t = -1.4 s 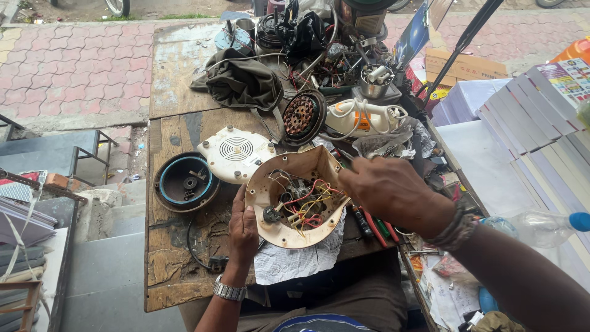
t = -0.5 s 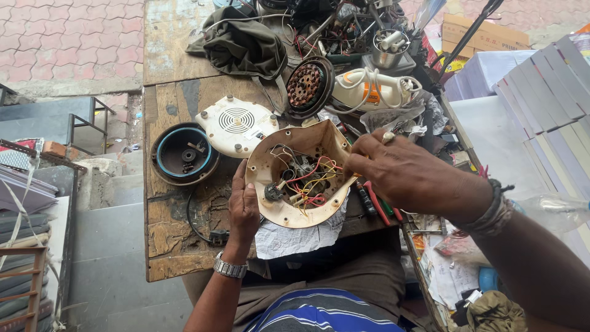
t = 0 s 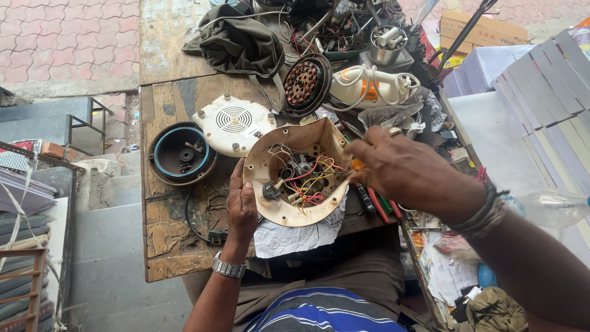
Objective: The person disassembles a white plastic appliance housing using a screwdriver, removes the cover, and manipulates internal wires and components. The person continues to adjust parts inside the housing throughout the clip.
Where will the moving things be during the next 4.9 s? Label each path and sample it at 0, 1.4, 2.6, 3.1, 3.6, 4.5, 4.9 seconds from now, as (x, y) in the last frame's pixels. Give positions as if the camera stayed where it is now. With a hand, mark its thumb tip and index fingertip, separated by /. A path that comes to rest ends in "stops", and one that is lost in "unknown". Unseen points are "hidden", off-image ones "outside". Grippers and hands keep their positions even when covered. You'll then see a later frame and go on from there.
white plastic appliance housing with wires: (296, 173) (303, 185) (303, 197) (302, 196) (303, 198) (305, 181) (304, 180)
orange-handled screwdriver: (356, 165) (383, 186) (456, 228) (395, 190) (354, 161) (353, 138) (354, 138)
left hand: (248, 182)/(242, 158) (250, 200)/(244, 170) (251, 216)/(242, 187) (250, 216)/(242, 188) (251, 214)/(242, 187) (251, 179)/(250, 150) (250, 179)/(249, 153)
right hand: (340, 178)/(339, 144) (377, 191)/(388, 164) (471, 229)/(473, 221) (403, 200)/(421, 176) (354, 167)/(367, 152) (357, 140)/(353, 115) (357, 142)/(351, 119)

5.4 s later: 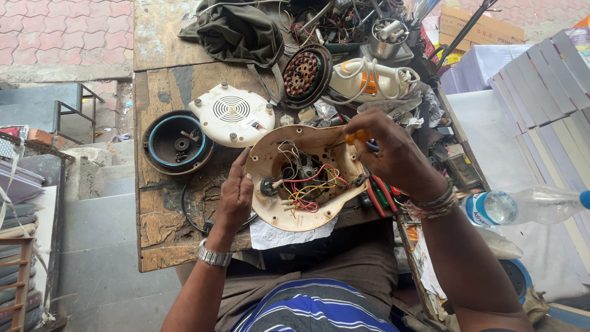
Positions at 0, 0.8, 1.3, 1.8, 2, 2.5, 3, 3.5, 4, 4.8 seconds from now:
white plastic appliance housing with wires: (303, 177) (296, 184) stops
orange-handled screwdriver: (353, 137) (344, 131) (338, 135) (330, 145) (337, 137) (327, 147) (332, 138) (329, 137) (338, 142) (339, 143)
right hand: (357, 147)/(348, 129) (344, 133)/(341, 117) (345, 107)/(335, 104) (334, 128)/(344, 143) (344, 113)/(333, 114) (308, 133)/(314, 133) (335, 148)/(329, 127) (318, 144)/(325, 122) (337, 136)/(346, 124) (336, 135)/(350, 132)

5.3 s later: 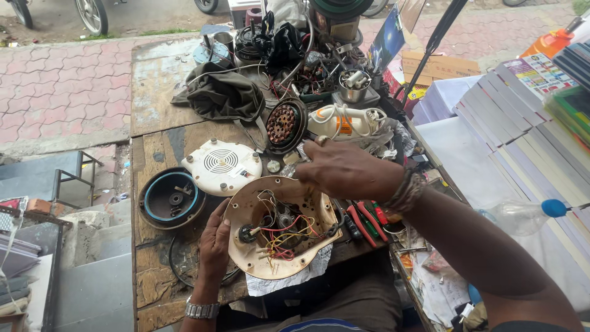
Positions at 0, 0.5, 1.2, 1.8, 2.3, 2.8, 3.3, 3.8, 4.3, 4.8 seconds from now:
white plastic appliance housing with wires: (280, 227) (283, 226) (285, 220) (284, 221) (284, 220) (285, 221) (283, 220) (282, 220) (288, 216) (283, 223)
orange-handled screwdriver: (310, 187) (311, 179) (319, 174) (316, 166) (317, 173) (317, 176) (311, 176) (318, 168) (328, 159) (284, 191)
left hand: (227, 220)/(229, 201) (227, 220)/(230, 202) (230, 215)/(232, 197) (229, 214)/(233, 197) (229, 215)/(232, 198) (230, 215)/(233, 197) (229, 215)/(232, 198) (235, 224)/(237, 208) (246, 235)/(251, 220) (248, 242)/(250, 220)
right hand: (312, 177)/(308, 172) (304, 178)/(294, 161) (308, 167)/(315, 155) (309, 174)/(319, 154) (319, 169)/(333, 160) (311, 166)/(311, 158) (303, 175)/(295, 163) (316, 176)/(313, 152) (333, 158)/(342, 127) (281, 198)/(276, 169)

